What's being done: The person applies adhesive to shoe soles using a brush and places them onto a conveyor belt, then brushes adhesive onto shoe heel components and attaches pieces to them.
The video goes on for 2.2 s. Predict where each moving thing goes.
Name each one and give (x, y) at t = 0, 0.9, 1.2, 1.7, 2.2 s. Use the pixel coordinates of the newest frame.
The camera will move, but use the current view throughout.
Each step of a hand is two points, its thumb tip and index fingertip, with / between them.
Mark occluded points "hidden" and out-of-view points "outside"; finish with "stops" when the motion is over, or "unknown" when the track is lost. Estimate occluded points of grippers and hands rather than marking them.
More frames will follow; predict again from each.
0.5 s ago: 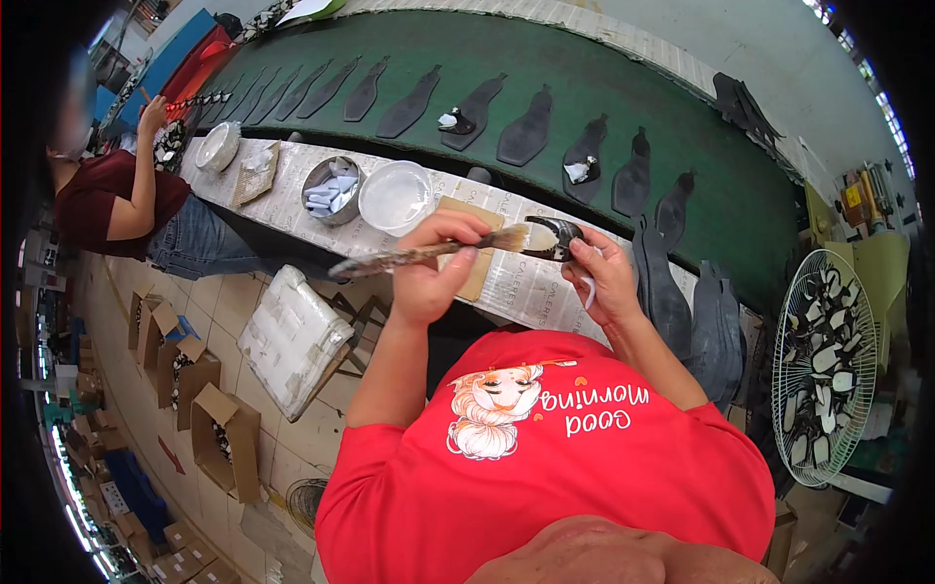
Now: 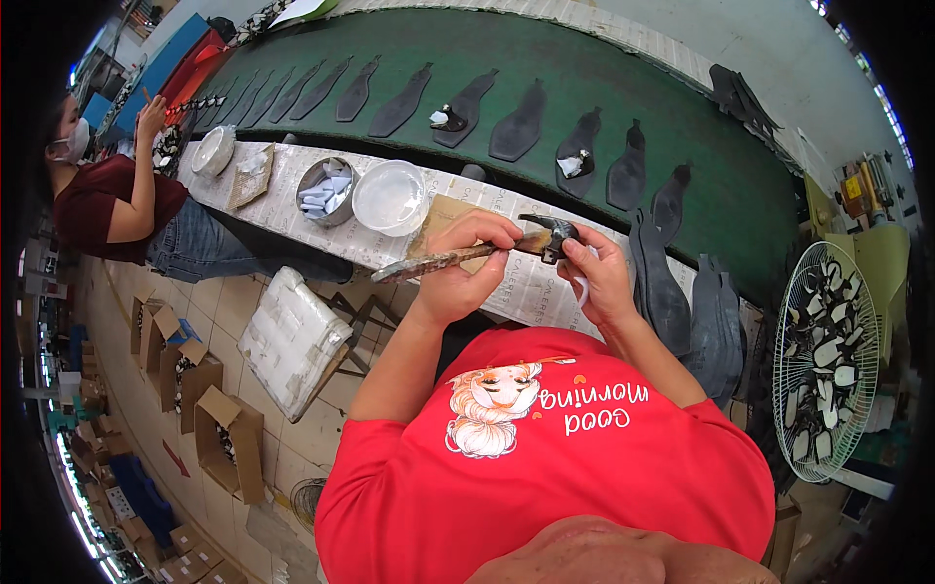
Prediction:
glue brush with worn wooden handle: (459, 257) (464, 253) (459, 253) (433, 248) (368, 179)
left hand: (502, 252)/(506, 245) (499, 246)/(502, 237) (493, 243)/(495, 233) (465, 234)/(467, 225) (396, 184)/(388, 191)

